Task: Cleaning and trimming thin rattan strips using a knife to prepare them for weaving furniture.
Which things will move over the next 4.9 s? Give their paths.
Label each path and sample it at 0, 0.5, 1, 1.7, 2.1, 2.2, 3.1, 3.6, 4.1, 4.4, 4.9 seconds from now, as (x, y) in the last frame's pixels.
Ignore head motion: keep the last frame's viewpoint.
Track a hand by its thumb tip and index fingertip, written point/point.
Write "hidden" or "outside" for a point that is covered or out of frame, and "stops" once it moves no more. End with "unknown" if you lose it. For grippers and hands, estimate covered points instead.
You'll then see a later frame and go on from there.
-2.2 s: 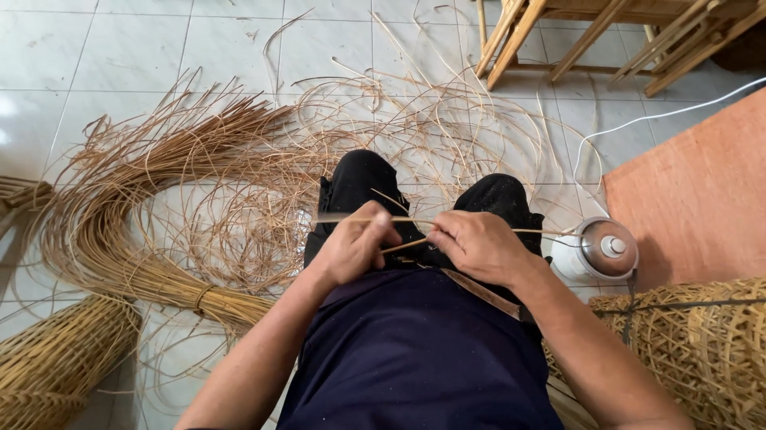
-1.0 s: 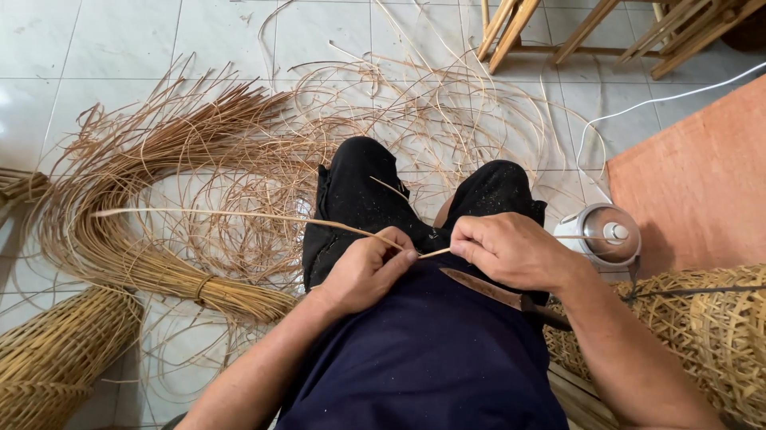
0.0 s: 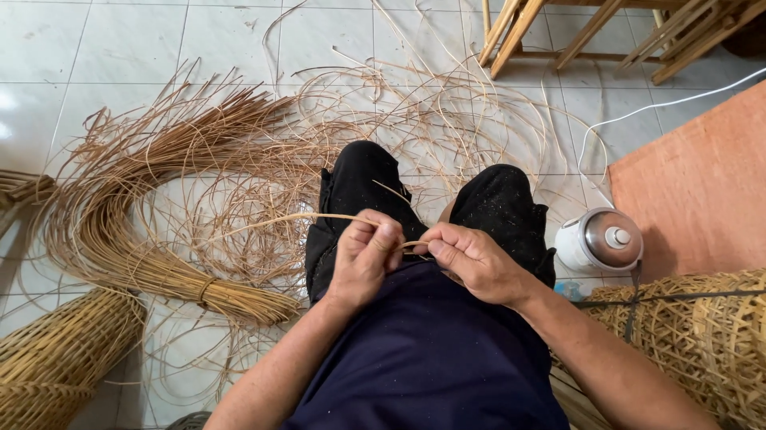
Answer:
short thin rattan strip: (419, 244) (421, 250) (447, 243) (428, 243) (427, 248) (423, 252) (460, 258) (474, 240) (445, 248) (444, 262) (453, 240)
thin curved rattan sliver: (305, 215) (310, 185) (311, 189) (362, 205) (375, 198) (371, 197) (327, 263) hidden hidden hidden hidden
left hand: (387, 223)/(396, 232) (397, 226)/(404, 231) (417, 238)/(411, 243) (408, 224)/(417, 235) (421, 239)/(416, 247) (410, 235)/(413, 246) (347, 252)/(356, 275) (205, 218)/(227, 233) (379, 254)/(376, 247) (432, 269)/(438, 269) (429, 280)/(428, 287)
right hand: (433, 245)/(418, 262) (437, 253)/(429, 268) (447, 244)/(441, 253) (435, 250)/(426, 263) (430, 256)/(420, 271) (431, 257)/(420, 274) (494, 249)/(498, 272) (509, 246)/(494, 249) (486, 249)/(483, 264) (455, 259)/(460, 271) (447, 254)/(440, 252)

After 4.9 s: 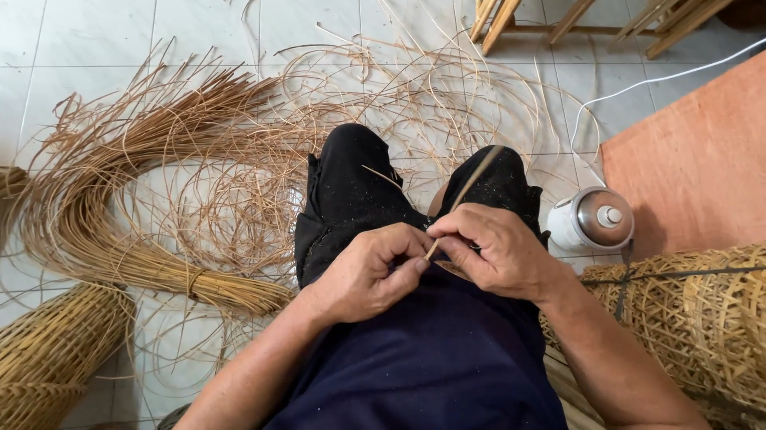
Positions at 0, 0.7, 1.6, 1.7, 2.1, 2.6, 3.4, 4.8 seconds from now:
short thin rattan strip: (445, 225) (431, 241) (454, 237) (454, 249) (487, 231) (441, 247) (414, 247) (419, 227)
left hand: (421, 267)/(420, 273) (424, 272)/(422, 278) (410, 274)/(408, 283) (411, 274)/(410, 280) (410, 275)/(407, 282) (378, 265)/(384, 273) (344, 274)/(348, 284) (360, 226)/(362, 231)
right hand: (440, 239)/(432, 237) (429, 263)/(421, 242) (413, 280)/(436, 256) (403, 280)/(441, 256) (403, 275)/(443, 279) (414, 240)/(430, 267) (408, 239)/(419, 255) (425, 231)/(406, 241)

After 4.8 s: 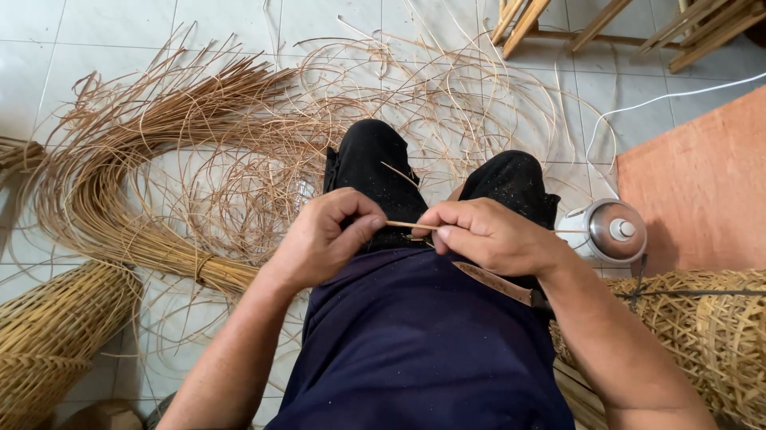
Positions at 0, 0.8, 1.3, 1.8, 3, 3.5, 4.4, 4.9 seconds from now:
short thin rattan strip: (437, 228) (471, 229) (493, 183) (513, 142) (524, 184) (523, 181) (495, 195) (508, 193)
knife with dark handle: (515, 290) (515, 290) (508, 296) (562, 247) (569, 205) (537, 189) (539, 189) (547, 193)
left hand: (378, 223)/(379, 228) (417, 217)/(423, 218) (185, 13)/outside (533, 116)/(552, 110) (511, 193)/(500, 202) (508, 190)/(499, 200) (467, 218)/(464, 224) (493, 201)/(482, 210)
right hand: (443, 233)/(423, 241) (436, 225)/(422, 231) (511, 305)/(513, 283) (554, 286)/(535, 285) (568, 220)/(561, 203) (539, 210)/(531, 194) (540, 210)/(536, 193) (551, 214)/(549, 201)

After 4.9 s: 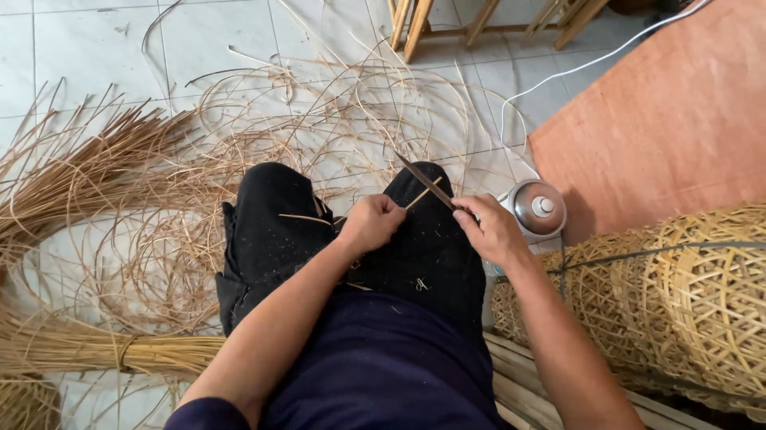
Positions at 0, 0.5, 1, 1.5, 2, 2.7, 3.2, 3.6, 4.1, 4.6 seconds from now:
short thin rattan strip: (414, 201) (413, 206) (391, 216) (401, 219) (408, 251) (425, 181) (425, 178) (421, 184) (382, 199) (392, 202)
knife with dark handle: (444, 197) (429, 202) (438, 195) (433, 291) (472, 206) (449, 196) (439, 190) (430, 193) (434, 195) (430, 291)
left hand: (401, 212)/(394, 222) (402, 216)/(401, 224) (366, 244)/(365, 249) (374, 242)/(367, 247) (387, 270)/(384, 261) (417, 189)/(417, 192) (411, 186)/(411, 195) (412, 195)/(412, 199) (371, 212)/(374, 216) (377, 215)/(382, 208)
right hand: (457, 214)/(453, 201) (442, 215)/(435, 202) (448, 212)/(443, 200) (449, 313)/(446, 290) (439, 233)/(438, 237) (460, 205)/(454, 195) (447, 199)/(437, 183) (442, 205)/(432, 188) (444, 208)/(434, 191) (447, 306)/(442, 282)

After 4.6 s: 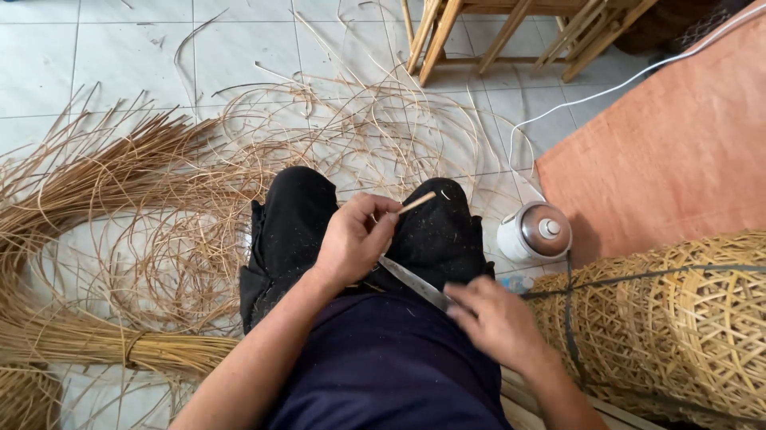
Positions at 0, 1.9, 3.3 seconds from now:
right hand: (453, 312)/(448, 289) (412, 141)/(416, 157) (400, 118)/(395, 131)

